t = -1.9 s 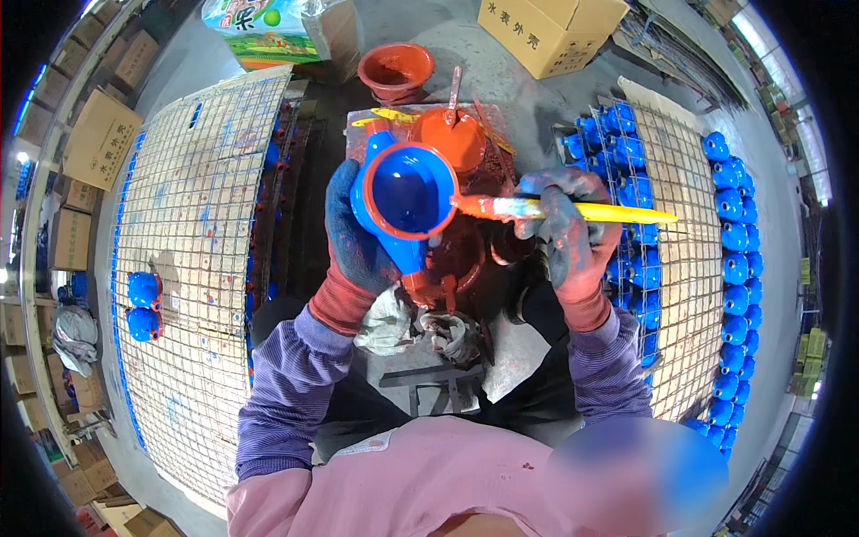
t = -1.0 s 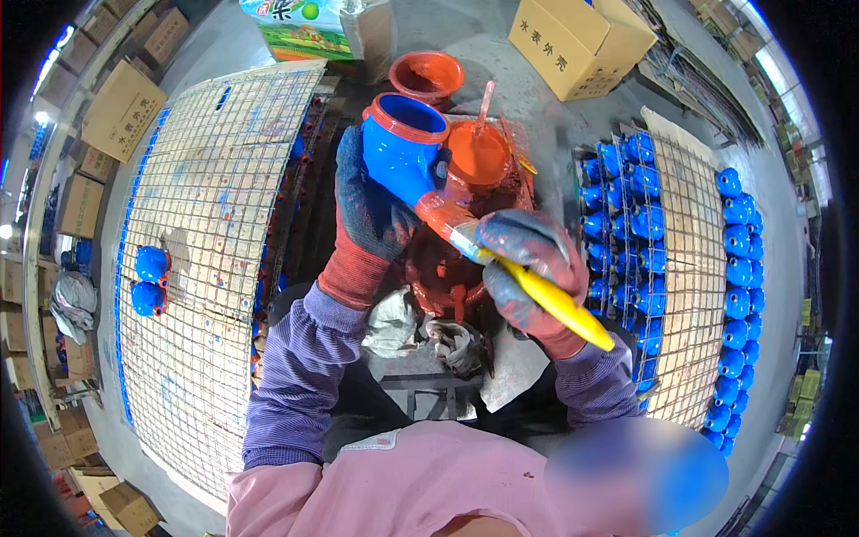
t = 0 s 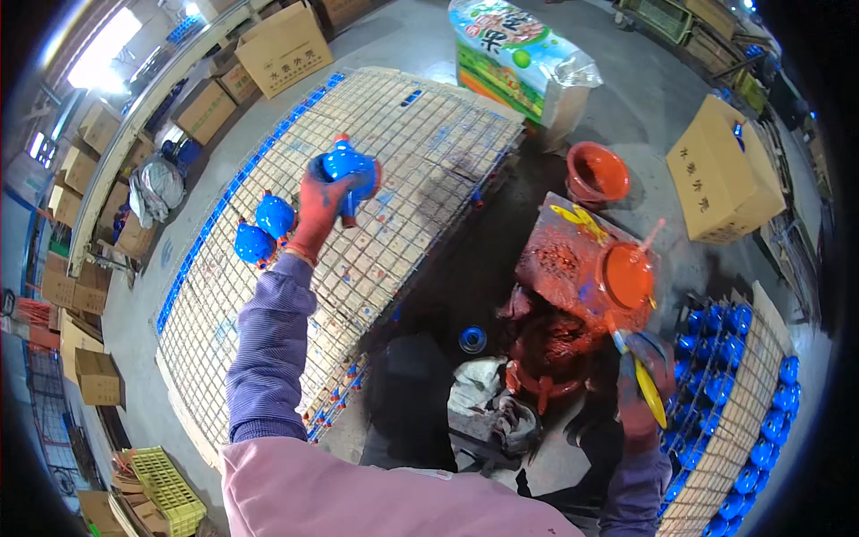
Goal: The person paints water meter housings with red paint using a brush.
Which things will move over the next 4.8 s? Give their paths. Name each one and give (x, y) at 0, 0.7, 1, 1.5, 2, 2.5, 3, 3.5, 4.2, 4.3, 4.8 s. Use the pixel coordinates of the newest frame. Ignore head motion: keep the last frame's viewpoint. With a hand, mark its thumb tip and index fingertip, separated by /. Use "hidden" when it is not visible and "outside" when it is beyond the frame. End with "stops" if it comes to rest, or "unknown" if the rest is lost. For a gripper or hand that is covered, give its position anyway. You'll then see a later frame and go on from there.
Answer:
yellow-handled paint brush: (634, 362) (603, 345) (611, 342) (747, 424) (763, 424) (759, 434) (687, 486) (689, 472) (756, 488) (754, 482) (695, 386)
blue water meter housing: (349, 173) (303, 185) stops
blue water meter housing: hidden hidden hidden (782, 441) (776, 425) (772, 425) (729, 468) (714, 478) outside outside (618, 338)
blue water meter housing: hidden hidden hidden (764, 453) (764, 453) (762, 451) (714, 493) (703, 497) stops
left hand: (358, 174)/(338, 156) (318, 173)/(308, 157) (492, 318)/(522, 286) (570, 296)/(579, 283) (537, 271)/(541, 259) (556, 285)/(560, 271) (574, 296)/(580, 281) (561, 309)/(566, 291) (637, 413)/(660, 388) (639, 432)/(673, 417) (521, 222)/(615, 242)
right hand: (625, 359)/(633, 345) (590, 347)/(597, 323) (609, 349)/(614, 315) (726, 437)/(741, 416) (748, 434)/(760, 419) (748, 437)/(760, 425) (673, 492)/(678, 484) (671, 482)/(681, 471) (711, 496)/(735, 488) (700, 503)/(744, 473) (677, 385)/(703, 349)

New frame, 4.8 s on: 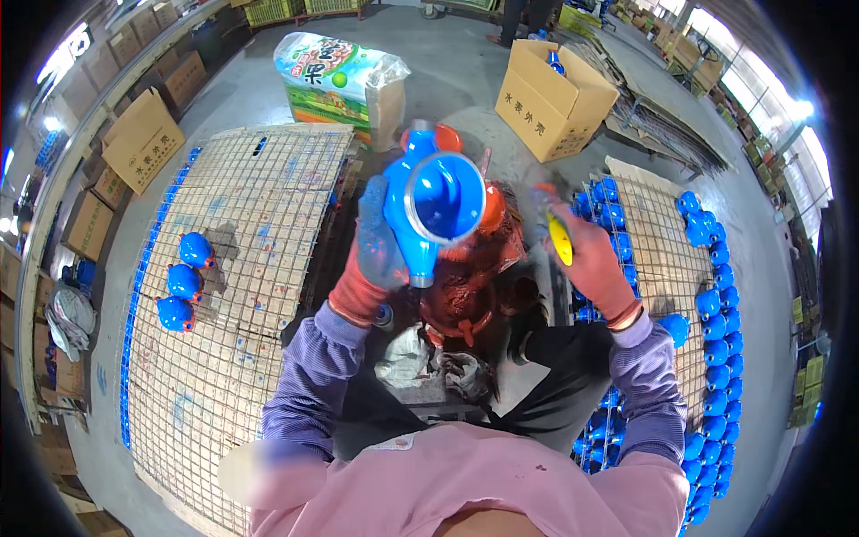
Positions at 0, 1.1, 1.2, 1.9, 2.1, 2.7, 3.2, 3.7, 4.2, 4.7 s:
yellow-handled paint brush: (554, 228) (498, 224) (499, 227) (587, 201) (575, 207) (597, 252) (554, 268) (561, 237) (575, 211) (535, 226)
blue water meter housing: (432, 203) (406, 176) (409, 176) (543, 215) (568, 233) (544, 218) (505, 197) (494, 205) (512, 215) (538, 260)
left hand: (349, 178)/(422, 164) (350, 179)/(402, 177) (356, 180)/(402, 180) (500, 294)/(475, 216) (509, 313)/(506, 241) (505, 300)/(495, 225) (478, 247)/(475, 231) (421, 212)/(492, 226) (469, 239)/(477, 228) (492, 314)/(500, 254)
right hand: (539, 237)/(540, 200) (497, 227)/(500, 217) (499, 229)/(501, 218) (579, 194)/(572, 195) (565, 201)/(563, 205) (566, 254)/(582, 231) (536, 288)/(550, 259) (563, 243)/(567, 224) (575, 208)/(565, 196) (525, 223)/(534, 228)

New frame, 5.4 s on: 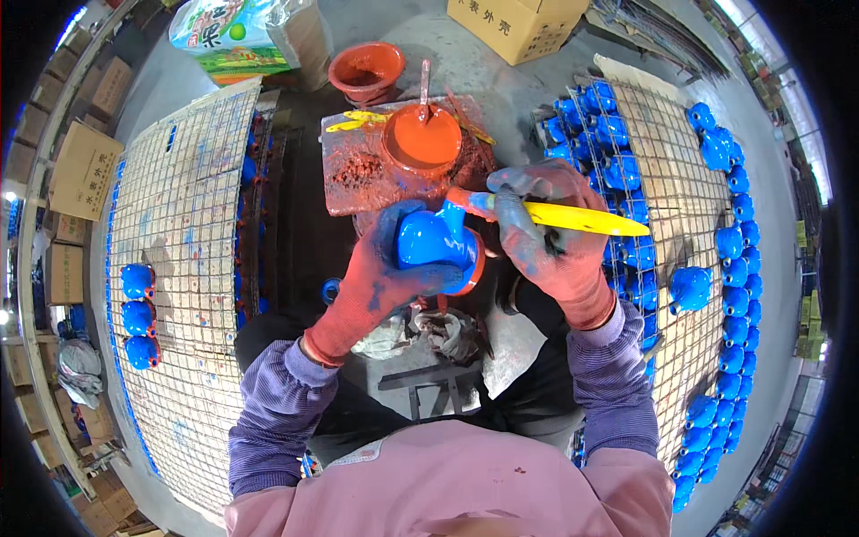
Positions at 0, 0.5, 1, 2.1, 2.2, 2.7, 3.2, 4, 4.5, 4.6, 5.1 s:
yellow-handled paint brush: (530, 213) (531, 175) (528, 161) (488, 175) (492, 173) (507, 218) (524, 172) (495, 177) (501, 221) (508, 237) (526, 187)
blue water meter housing: (436, 248) (390, 257) (388, 214) (444, 280) (446, 278) (433, 251) (425, 269) (437, 275) (437, 269) (435, 266) (424, 274)
left hand: (452, 275)/(425, 211) (383, 240)/(457, 243) (291, 193)/(400, 166) (435, 311)/(440, 241) (438, 310)/(444, 240) (442, 285)/(425, 214) (390, 252)/(425, 213) (443, 303)/(437, 250) (445, 282)/(436, 236) (442, 271)/(434, 232) (396, 247)/(425, 213)
right hand: (494, 214)/(509, 183) (533, 165)/(518, 143) (541, 153)/(516, 140) (469, 171)/(490, 181) (469, 173)/(489, 183) (476, 224)/(481, 201) (540, 160)/(509, 143) (474, 169)/(494, 176) (467, 238)/(482, 203) (472, 251)/(486, 213) (538, 178)/(521, 151)

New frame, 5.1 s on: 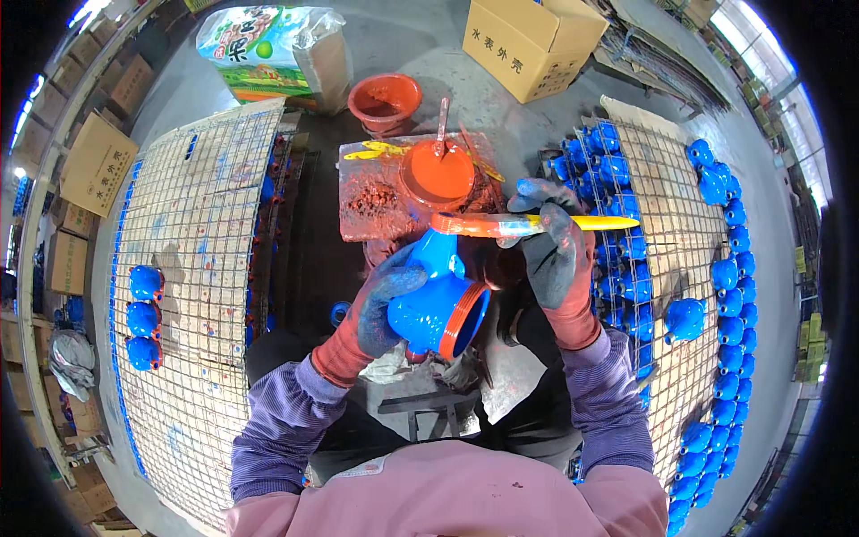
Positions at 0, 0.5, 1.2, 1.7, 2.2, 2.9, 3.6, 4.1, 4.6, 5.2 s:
yellow-handled paint brush: (534, 224) (547, 230) (537, 251) (526, 257) (546, 244) (405, 322) (577, 211) (539, 212) (521, 236) (672, 316)
blue water meter housing: (438, 301) (442, 326) (416, 274) (386, 234) (360, 192) (282, 194) (156, 235) (148, 247) stops
left hand: (416, 274)/(440, 245) (424, 314)/(461, 272) (361, 235)/(419, 226) (322, 220)/(357, 201) (294, 190)/(344, 164) (253, 218)/(271, 177) (165, 235)/(142, 233) (159, 240)/(131, 230) (276, 347)/(276, 308) (397, 350)/(401, 332)
right hand: (546, 216)/(531, 192) (554, 224)/(536, 195) (533, 243)/(536, 219) (523, 246)/(521, 231) (569, 251)/(543, 223) (403, 319)/(386, 298) (575, 223)/(574, 199) (538, 219)/(535, 201) (520, 250)/(526, 218) (659, 332)/(665, 314)

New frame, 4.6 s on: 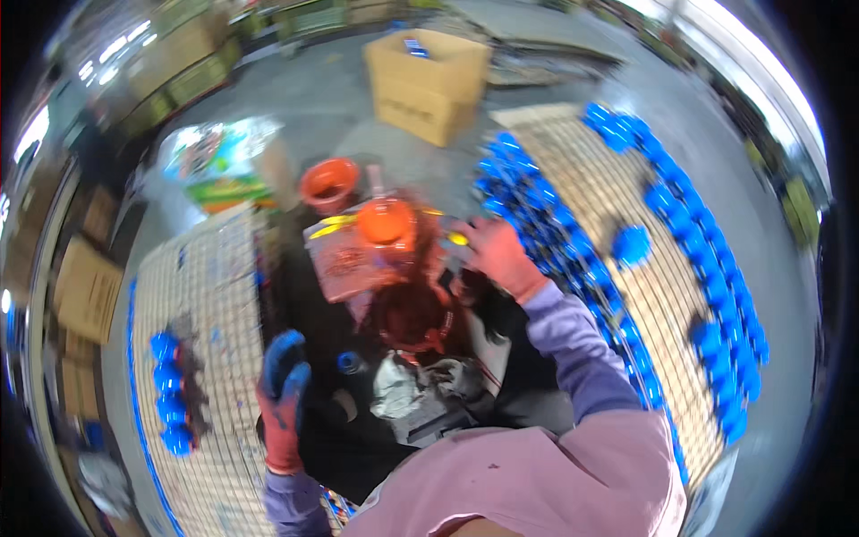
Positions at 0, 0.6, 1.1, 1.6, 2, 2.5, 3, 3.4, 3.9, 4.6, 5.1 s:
yellow-handled paint brush: (454, 238) (619, 251) (623, 190) (467, 223) (436, 244) (403, 217) (405, 231) (415, 219) (465, 180) (476, 205) (454, 262)
blue water meter housing: (631, 246) (634, 242) (584, 217) (428, 348) (243, 237) (259, 262) (261, 256) (286, 253) (370, 268) (428, 292) (378, 259)
left hand: (300, 370)/(293, 340) (398, 363)/(396, 349) (383, 333)/(386, 312) (386, 318)/(437, 290) (208, 271)/(255, 215) (225, 284)/(258, 247) (235, 282)/(267, 244) (273, 270)/(296, 243) (403, 302)/(341, 251) (441, 330)/(408, 263) (410, 288)/(361, 246)
right hand: (458, 248)/(451, 224) (615, 269)/(612, 252) (609, 200)/(606, 192) (467, 261)/(451, 227) (450, 251)/(426, 232) (402, 223)/(400, 214) (404, 238)/(403, 227) (418, 222)/(414, 214) (461, 174)/(447, 170) (457, 217)/(456, 193) (457, 291)/(449, 258)

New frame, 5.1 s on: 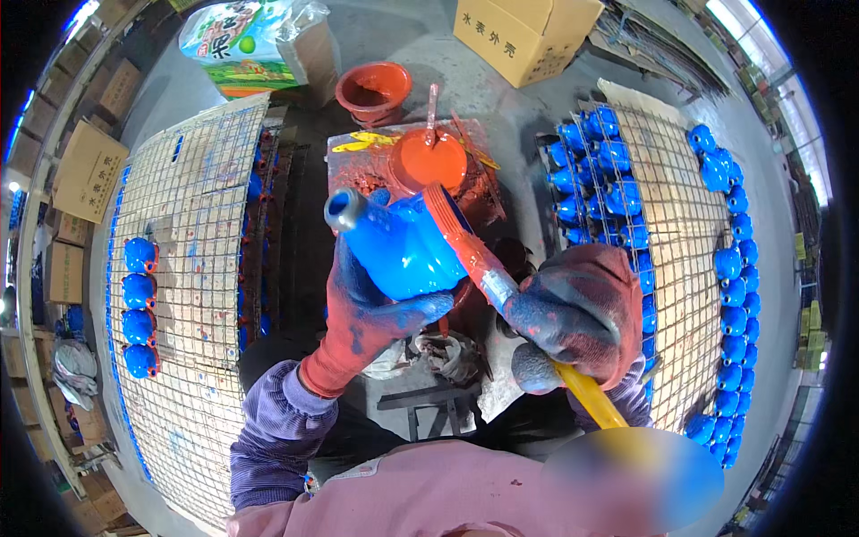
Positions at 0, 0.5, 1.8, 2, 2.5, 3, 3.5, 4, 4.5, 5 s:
yellow-handled paint brush: (526, 320) (512, 302) (528, 195) (506, 202) (523, 232) (540, 226) (529, 201) (563, 174) (510, 199) (503, 217)
blue water meter housing: (405, 244) (392, 243) (442, 283) (452, 295) (444, 282) (436, 279) (375, 269) (328, 247) (438, 301) (450, 306)
left hand: (441, 304)/(386, 208) (305, 226)/(403, 210) (433, 319)/(429, 244) (439, 322)/(446, 251) (438, 317)/(431, 240) (419, 283)/(432, 244) (343, 254)/(440, 246) (236, 223)/(346, 188) (455, 332)/(443, 265) (456, 332)/(453, 272)
right hand: (507, 350)/(528, 333) (498, 348)/(512, 283) (514, 190)/(524, 198) (491, 200)/(510, 208) (500, 234)/(503, 215) (529, 217)/(535, 193) (535, 192)/(527, 166) (572, 166)/(547, 145) (494, 196)/(501, 204) (476, 227)/(491, 217)

